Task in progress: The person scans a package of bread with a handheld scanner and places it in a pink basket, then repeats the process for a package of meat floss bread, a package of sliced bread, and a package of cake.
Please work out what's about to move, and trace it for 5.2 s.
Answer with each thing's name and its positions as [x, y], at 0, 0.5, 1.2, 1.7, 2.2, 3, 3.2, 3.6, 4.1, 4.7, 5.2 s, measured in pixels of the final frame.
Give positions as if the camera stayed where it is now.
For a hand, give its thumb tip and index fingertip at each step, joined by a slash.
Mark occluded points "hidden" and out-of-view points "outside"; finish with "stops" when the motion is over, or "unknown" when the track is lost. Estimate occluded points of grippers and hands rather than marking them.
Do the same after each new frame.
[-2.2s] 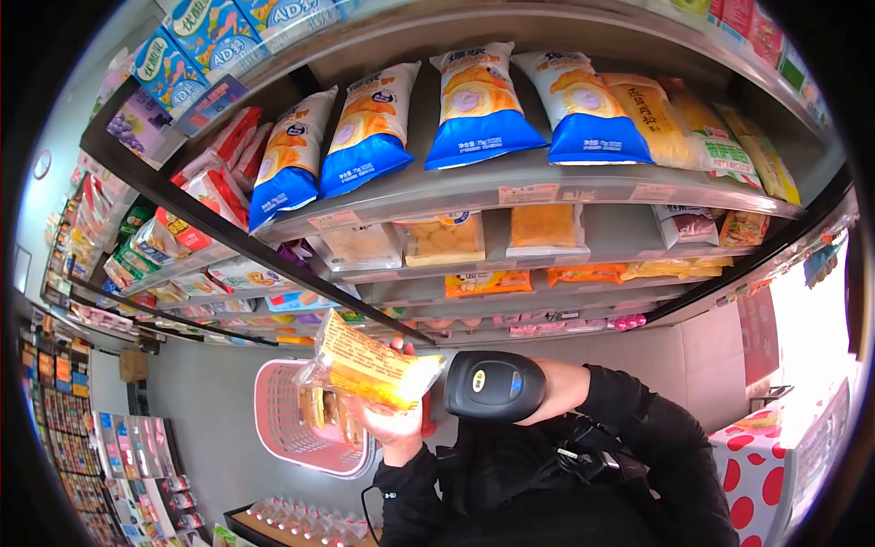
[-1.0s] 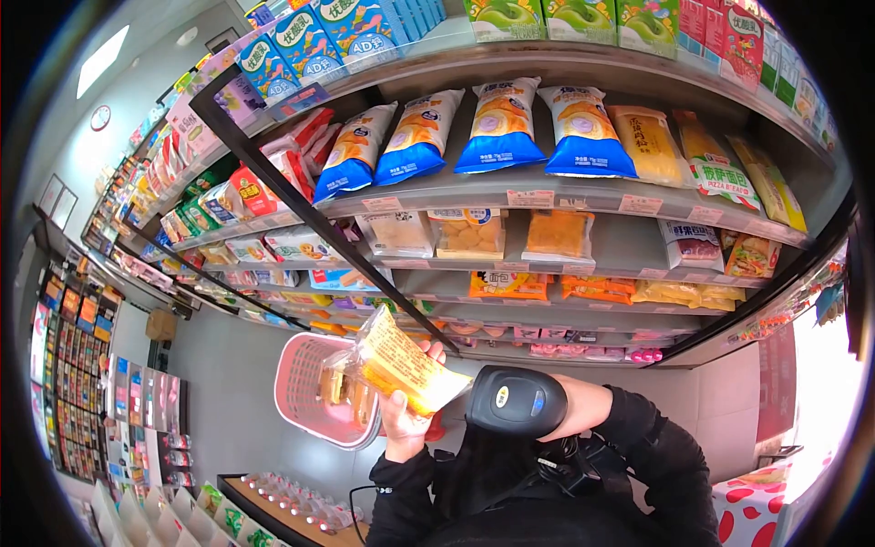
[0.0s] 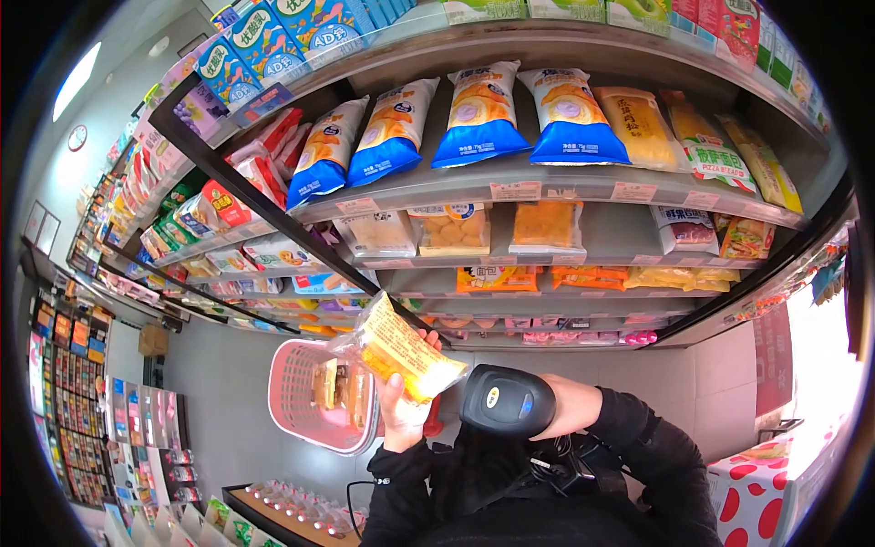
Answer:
black handheld barcode scanner: [506, 401] [483, 365] [441, 304] [445, 301] [461, 304] [464, 413] [416, 434] [364, 457] [422, 466] [434, 470] [325, 450]
small clear packet of yellow bread: [401, 351] [426, 343] [423, 315] [417, 296] [412, 279] stops
left hand: [398, 379]/[399, 330] [426, 351]/[419, 330] [413, 303]/[420, 300] [424, 269]/[416, 261] [408, 314]/[395, 297] [407, 430]/[407, 417] [376, 435]/[379, 419] [339, 456]/[343, 446] [371, 462]/[376, 451] [356, 465]/[359, 454] [285, 438]/[291, 427]
right hand: [528, 440]/[502, 400] [493, 402]/[477, 363] [443, 329]/[435, 315] [436, 287]/[435, 278] [467, 330]/[459, 317] [474, 441]/[456, 406] [422, 464]/[411, 421] [370, 488]/[363, 449] [420, 497]/[420, 460] [428, 497]/[430, 466] [322, 472]/[326, 453]

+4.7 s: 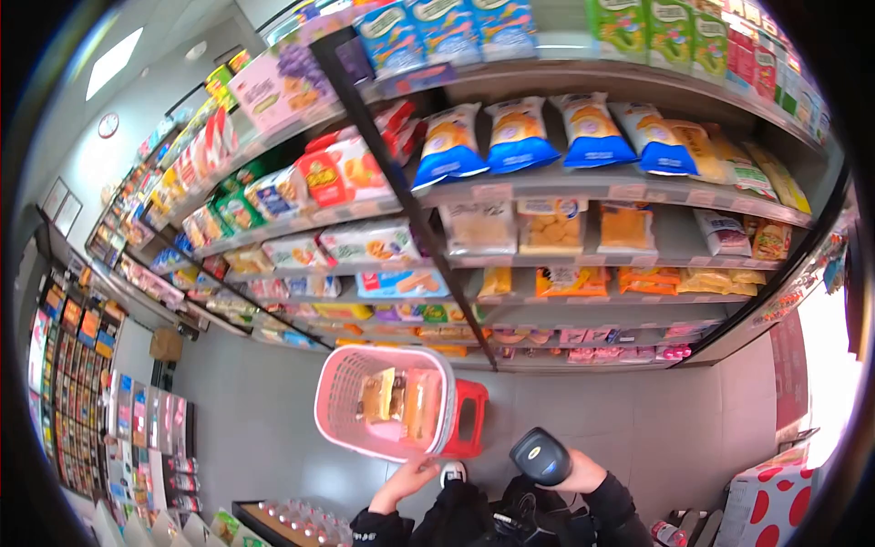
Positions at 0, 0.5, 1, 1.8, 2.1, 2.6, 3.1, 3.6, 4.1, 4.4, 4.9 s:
black handheld barcode scanner: [541, 457] [423, 446] [379, 445] [394, 457] [395, 460] [390, 451] [386, 431] [359, 402] [343, 397] [334, 394] [315, 406]
cream and yellow Showhos bread packet: [377, 394] [377, 394] [377, 394] [379, 387] [375, 391] [367, 392] [352, 398] [336, 409] [332, 405] [309, 394] [310, 388]
left hand: [438, 469]/[438, 458] [348, 444]/[353, 433] [357, 421]/[361, 415] [392, 402]/[369, 380] [385, 402]/[365, 380] [363, 399]/[363, 378] [327, 406]/[337, 386] [298, 423]/[314, 398] [295, 415]/[318, 404] [284, 408]/[305, 392] [280, 405]/[299, 386]
right hand: [537, 485]/[535, 455] [417, 472]/[422, 451] [369, 466]/[377, 447] [376, 473]/[395, 458] [378, 476]/[395, 457] [375, 469]/[390, 448] [373, 450]/[385, 432] [345, 427]/[358, 402] unknown

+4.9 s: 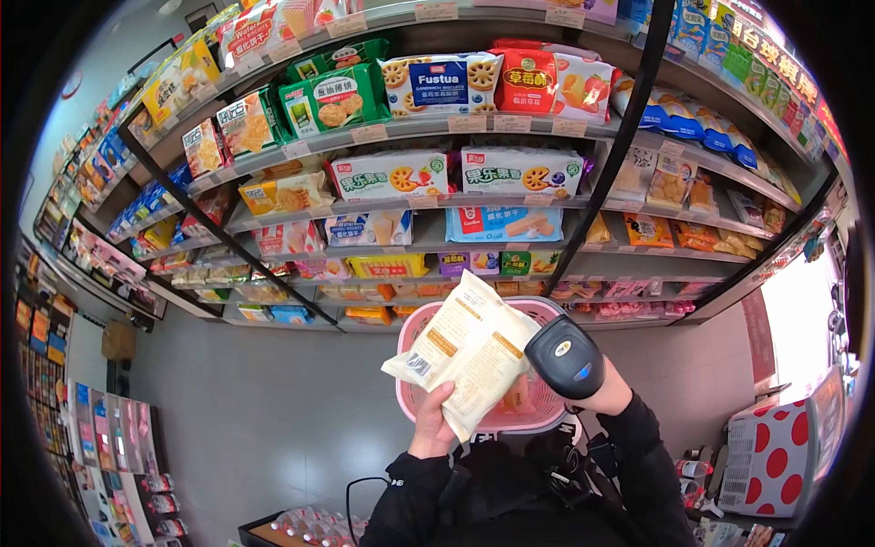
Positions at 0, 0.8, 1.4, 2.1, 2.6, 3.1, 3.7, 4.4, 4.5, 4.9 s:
black handheld barcode scanner: [565, 358] [508, 401] [555, 391] [701, 332] [721, 329] [718, 317] [682, 311] [660, 298] [658, 295] [654, 280]
cream and yellow Showhos bread packet: [465, 353] [478, 366] [499, 369] [666, 324] [701, 318] [690, 311] [652, 296] [642, 282] [645, 277] [646, 271]
left hand: [454, 386]/[455, 353] [481, 398]/[482, 377] [500, 400]/[500, 376] [654, 352]/[644, 333] [693, 344]/[682, 330] [681, 337]/[669, 321] [646, 323]/[635, 307] [639, 312]/[626, 293] [642, 308]/[629, 286] [639, 298]/[640, 270]
right hand: [556, 393]/[555, 353] [528, 423]/[521, 400] [572, 420]/[558, 391] [690, 353]/[688, 333] [718, 343]/[715, 333] [716, 337]/[712, 322] [681, 331]/[676, 317] [659, 307]/[648, 299] [658, 303]/[647, 297] [653, 289]/[643, 281]

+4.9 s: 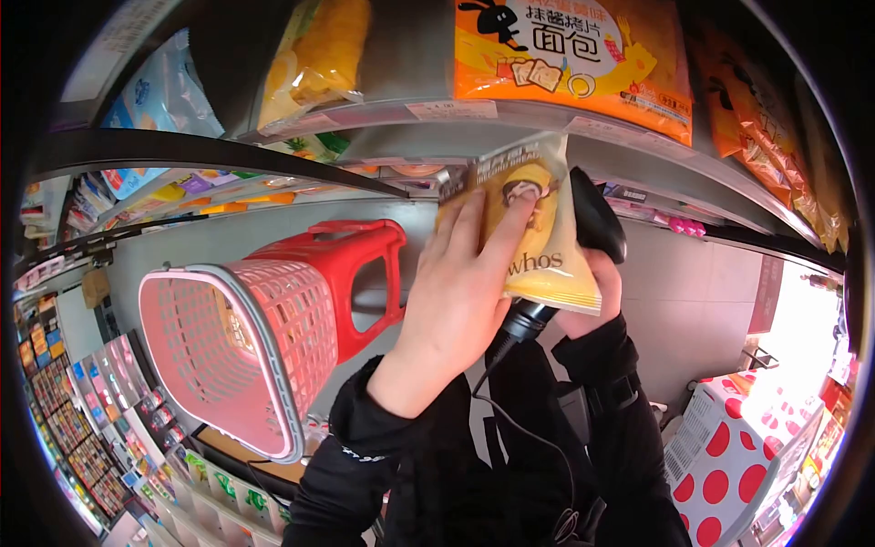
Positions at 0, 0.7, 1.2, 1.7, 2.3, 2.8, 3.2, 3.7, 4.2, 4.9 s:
black handheld barcode scanner: [593, 226] [623, 195] [638, 207] [639, 220] [641, 161] [638, 178] [634, 297] [484, 533] outside outside
cream and yellow Showhos bread packet: [520, 226] [548, 194] [550, 166] [539, 163] [580, 136] [566, 158] [535, 139] stops
left hand: [503, 284]/[524, 199] [546, 205]/[579, 165] [544, 176]/[584, 142] [493, 199]/[483, 166] [512, 138]/[516, 111] [497, 168]/[487, 126] [501, 352]/[508, 324] [343, 483]/[345, 453] [196, 387]/[200, 373] [256, 349]/[253, 346]
right hand: [577, 256]/[557, 213] [619, 216]/[591, 189] [634, 216]/[617, 193] [631, 230]/[625, 193] [633, 158]/[623, 152] [627, 176]/[617, 166] [626, 307]/[618, 285] outside/[427, 499] outside/[335, 542] outside/[394, 544]

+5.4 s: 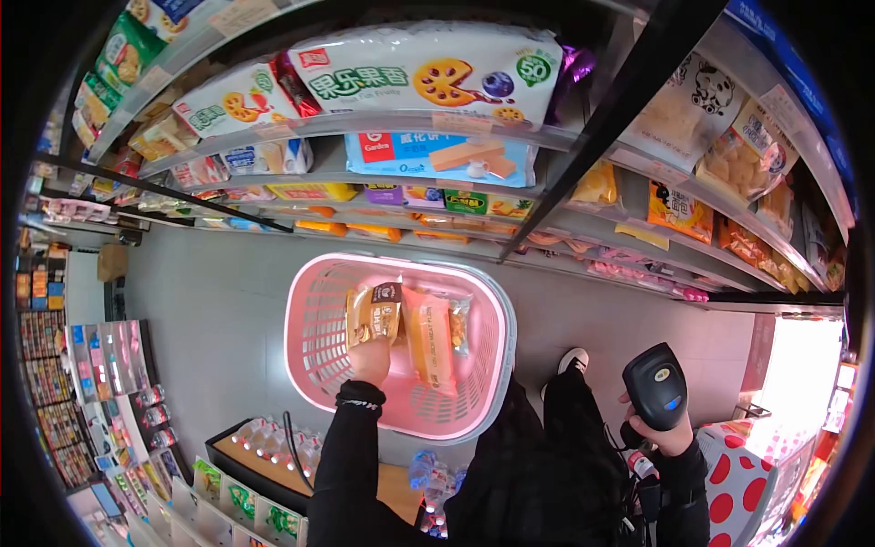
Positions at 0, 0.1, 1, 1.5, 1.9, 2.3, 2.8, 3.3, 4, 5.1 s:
black handheld barcode scanner: [655, 388] [650, 386] [551, 359] [452, 364] [431, 378] [480, 360] [469, 433] [515, 426] [745, 382] [793, 395]
cream and yellow Showhos bread packet: [373, 315] [368, 317] [361, 396] [347, 419] [354, 431] [339, 400] hidden hidden [644, 451] [741, 467]
left hand: [380, 347]/[380, 349] [369, 347]/[367, 348] [289, 439]/[296, 403] [292, 451]/[296, 406] [342, 470]/[344, 410] [314, 441]/[316, 390] unknown
right hand: [631, 421]/[635, 388] [627, 422]/[629, 390] [538, 423]/[531, 362] [446, 426]/[433, 376] [429, 439]/[405, 384] [471, 430]/[455, 367] [492, 472]/[470, 430] [532, 466]/[519, 424] [731, 421]/[727, 383] [775, 430]/[785, 401]

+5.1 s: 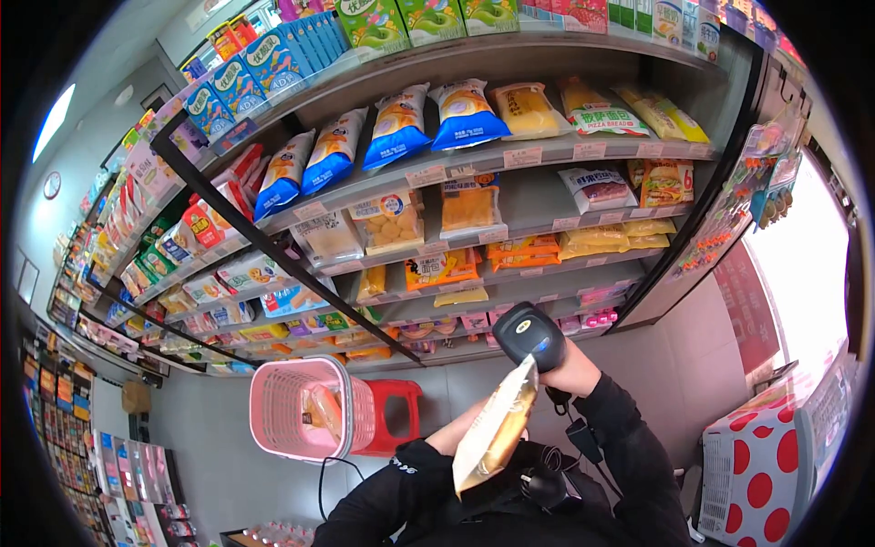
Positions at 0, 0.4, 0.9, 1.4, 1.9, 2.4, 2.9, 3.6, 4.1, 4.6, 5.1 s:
black handheld barcode scanner: [529, 336] [541, 334] [526, 354] [524, 359] [542, 351] [548, 326] [553, 318] [559, 312] [546, 288] hidden hidden
cream and yellow Showhos bread packet: [495, 428] [477, 419] [461, 379] [472, 362] [499, 325] [512, 309] [500, 319] [520, 304] [513, 292] [498, 298] [487, 297]
left hand: [511, 400]/[529, 403] [495, 392]/[531, 415] [463, 355]/[494, 354] [477, 341]/[501, 339] [510, 309]/[524, 307] [525, 291]/[538, 294] [506, 291]/[520, 293] [486, 305]/[500, 308] [477, 295]/[475, 297] [447, 289]/[438, 283] [432, 296]/[427, 297]
right hand: [523, 379]/[519, 347] [534, 372]/[531, 335] [516, 383]/[513, 363] [512, 378]/[512, 362] [524, 363]/[529, 354] [532, 334]/[537, 327] [536, 327]/[540, 320] [543, 318]/[548, 313] [534, 297]/[539, 291] [522, 281]/[528, 280] [514, 276]/[520, 273]

